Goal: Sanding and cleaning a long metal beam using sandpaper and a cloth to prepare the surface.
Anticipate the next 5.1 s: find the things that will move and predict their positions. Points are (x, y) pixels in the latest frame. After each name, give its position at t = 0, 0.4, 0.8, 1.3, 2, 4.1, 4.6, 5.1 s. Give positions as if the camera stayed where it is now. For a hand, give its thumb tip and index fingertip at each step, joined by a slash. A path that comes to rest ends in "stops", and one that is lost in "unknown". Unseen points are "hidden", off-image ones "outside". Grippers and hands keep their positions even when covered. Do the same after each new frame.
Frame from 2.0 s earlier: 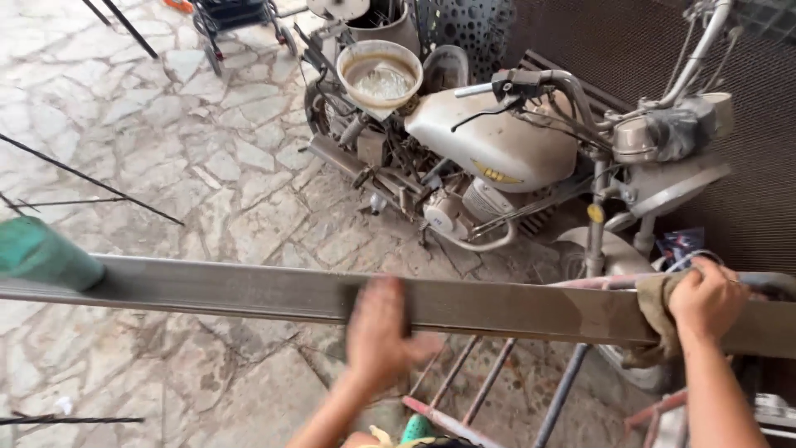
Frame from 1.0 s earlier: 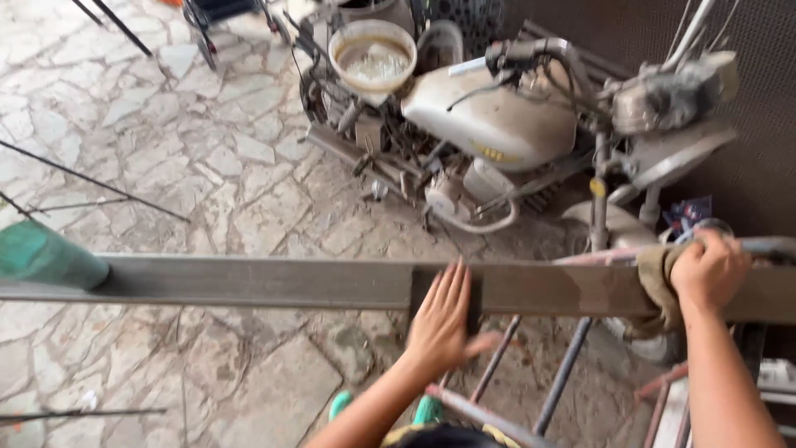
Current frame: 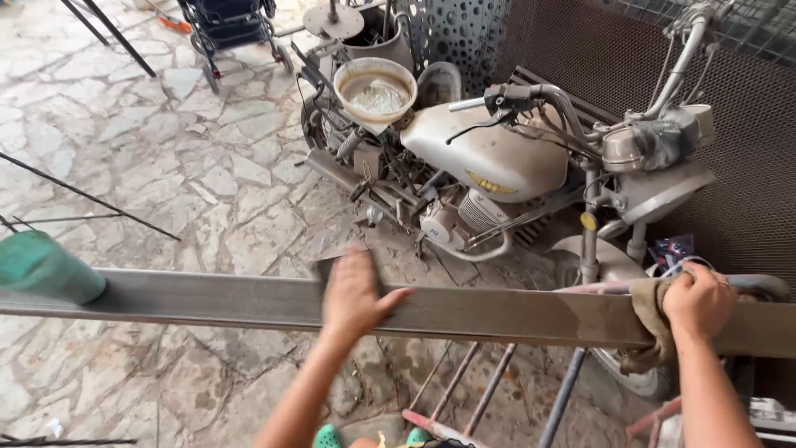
black sandpaper sheet: (348, 281) (410, 296) (446, 323) (403, 306) (462, 323) (205, 297) (414, 319) (379, 313)
left hand: (414, 288)/(364, 243) (463, 325)/(419, 264) (493, 357)/(454, 281) (465, 338)/(425, 275) (510, 360)/(477, 285) (268, 274)/(212, 264) (474, 362)/(436, 290) (452, 349)/(402, 275)

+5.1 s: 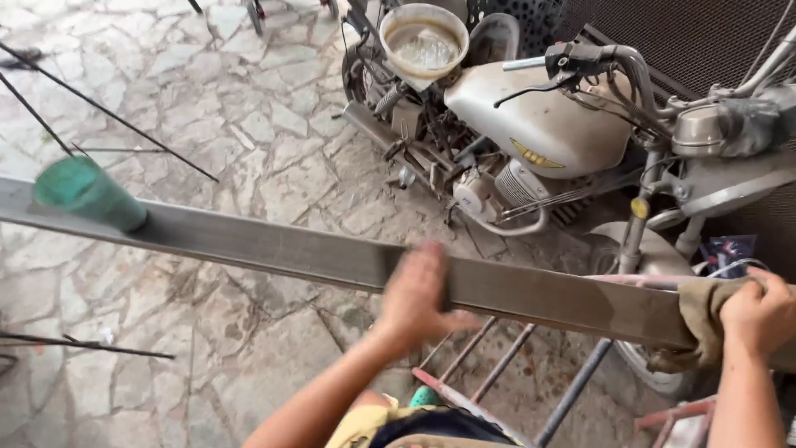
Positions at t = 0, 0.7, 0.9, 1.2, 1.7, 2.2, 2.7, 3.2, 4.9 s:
black sandpaper sheet: (414, 276) (439, 302) (418, 277) (451, 296) (423, 275) (520, 309) (465, 278) (381, 247) (150, 231)
left hand: (485, 322)/(441, 241) (491, 370)/(479, 282) (477, 337)/(460, 254) (500, 367)/(493, 280) (450, 340)/(427, 244) (556, 381)/(533, 276) (524, 332)/(476, 247) (440, 278)/(380, 221) (119, 253)/(125, 213)

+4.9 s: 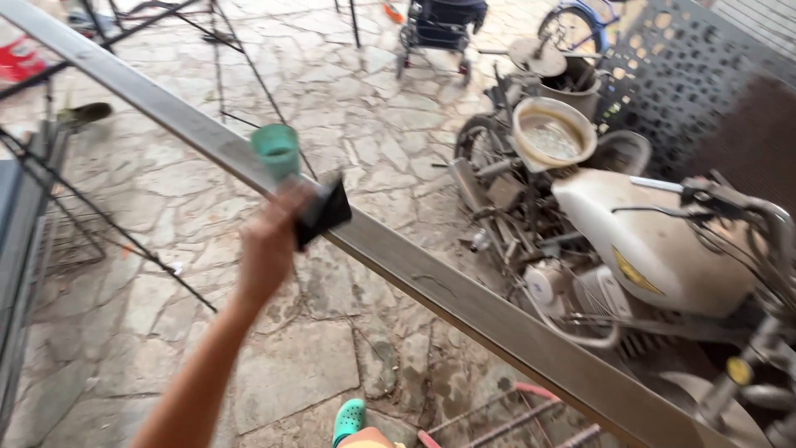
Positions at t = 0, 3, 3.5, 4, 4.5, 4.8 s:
black sandpaper sheet: (321, 212) (287, 151) (260, 155) (319, 111) (547, 383) (576, 376)
left hand: (291, 219)/(314, 191) (279, 156)/(280, 161) (262, 147)/(272, 150) (287, 112)/(304, 91) outside/(548, 413) (628, 447)/(594, 354)

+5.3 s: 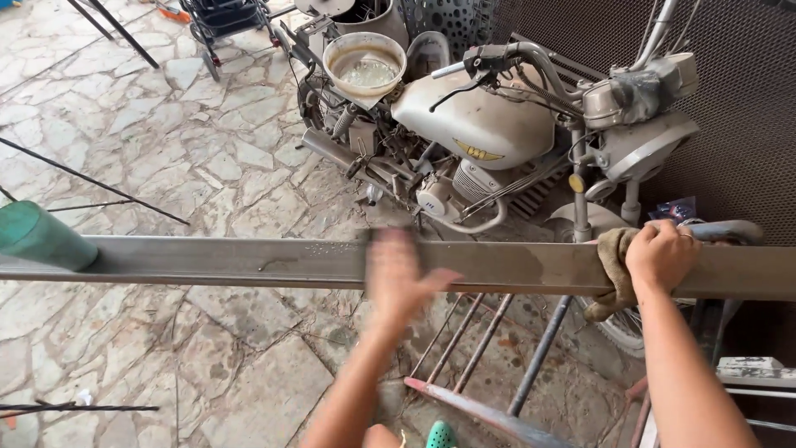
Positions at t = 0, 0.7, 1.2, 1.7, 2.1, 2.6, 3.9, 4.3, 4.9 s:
black sandpaper sheet: (391, 260) (439, 281) (418, 267) (351, 249) (372, 255) (294, 250) (378, 267) (383, 261) (348, 268)
olive-brown cloth: (614, 270) (620, 265) (401, 360) (216, 234) (232, 241) (233, 238) (235, 241) stops
left hand: (463, 277)/(408, 232) (488, 303)/(453, 250) (421, 371)/(436, 349) (226, 209)/(215, 204) (238, 198)/(242, 213) stops
right hand: (657, 230)/(651, 225) (651, 229)/(657, 250) (408, 319)/(398, 299) (309, 280)/(347, 229) (316, 270)/(374, 224) (255, 289)/(295, 231) (327, 284)/(389, 243) (330, 270)/(397, 235) (303, 283)/(365, 238)

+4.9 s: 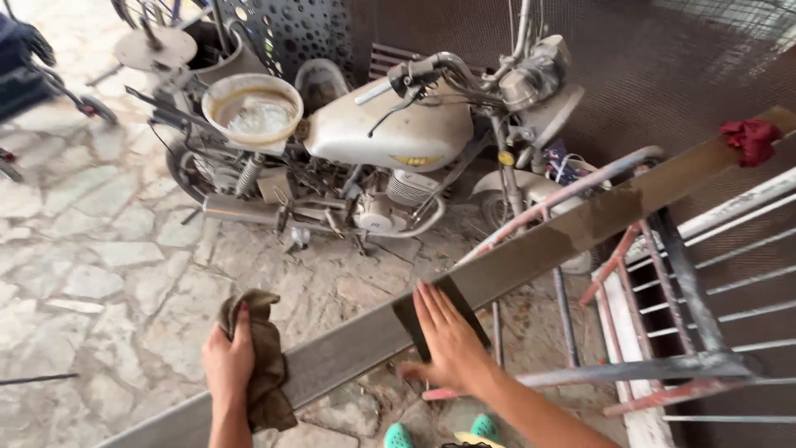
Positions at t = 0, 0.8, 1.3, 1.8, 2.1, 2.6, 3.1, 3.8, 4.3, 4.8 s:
black sandpaper sheet: (440, 319) (471, 315) (500, 270) (460, 289) (472, 268) (496, 312) (518, 276) (519, 288) (486, 292) (519, 306)
olive-brown cloth: (261, 358) (254, 354) (246, 356) (260, 348) (275, 337) (251, 348) (249, 353) stops
left hand: (241, 306)/(240, 319) (234, 305)/(230, 319) (226, 308)/(219, 327) (245, 319)/(214, 309) (272, 339)/(234, 317) (244, 341)/(201, 342) (235, 342)/(193, 351) stops
right hand: (402, 358)/(426, 282) (439, 361)/(449, 284) (452, 322)/(465, 253) (442, 352)/(431, 280) (451, 337)/(445, 262) (484, 375)/(459, 295) (476, 334)/(484, 262) (478, 341)/(490, 266) (470, 358)/(460, 276) (495, 367)/(485, 284)

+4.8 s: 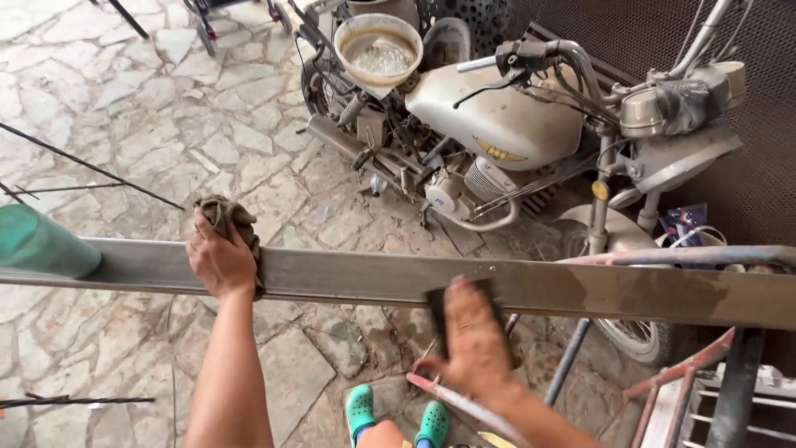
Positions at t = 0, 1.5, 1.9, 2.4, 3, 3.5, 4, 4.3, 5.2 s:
black sandpaper sheet: (470, 324) (371, 320) (363, 309) (392, 272) (409, 315) (450, 284) (395, 275) (376, 270) (375, 320)
olive-brown cloth: (234, 236) (255, 233) stops
left hand: (230, 222)/(196, 212) (257, 228)/(231, 203) stops
right hand: (414, 364)/(454, 286) (309, 349)/(367, 278) (298, 344)/(355, 272) (324, 300)/(378, 240) (349, 344)/(402, 274) (379, 292)/(436, 242) (337, 294)/(391, 240) (310, 294)/(365, 236) (331, 342)/(377, 273)

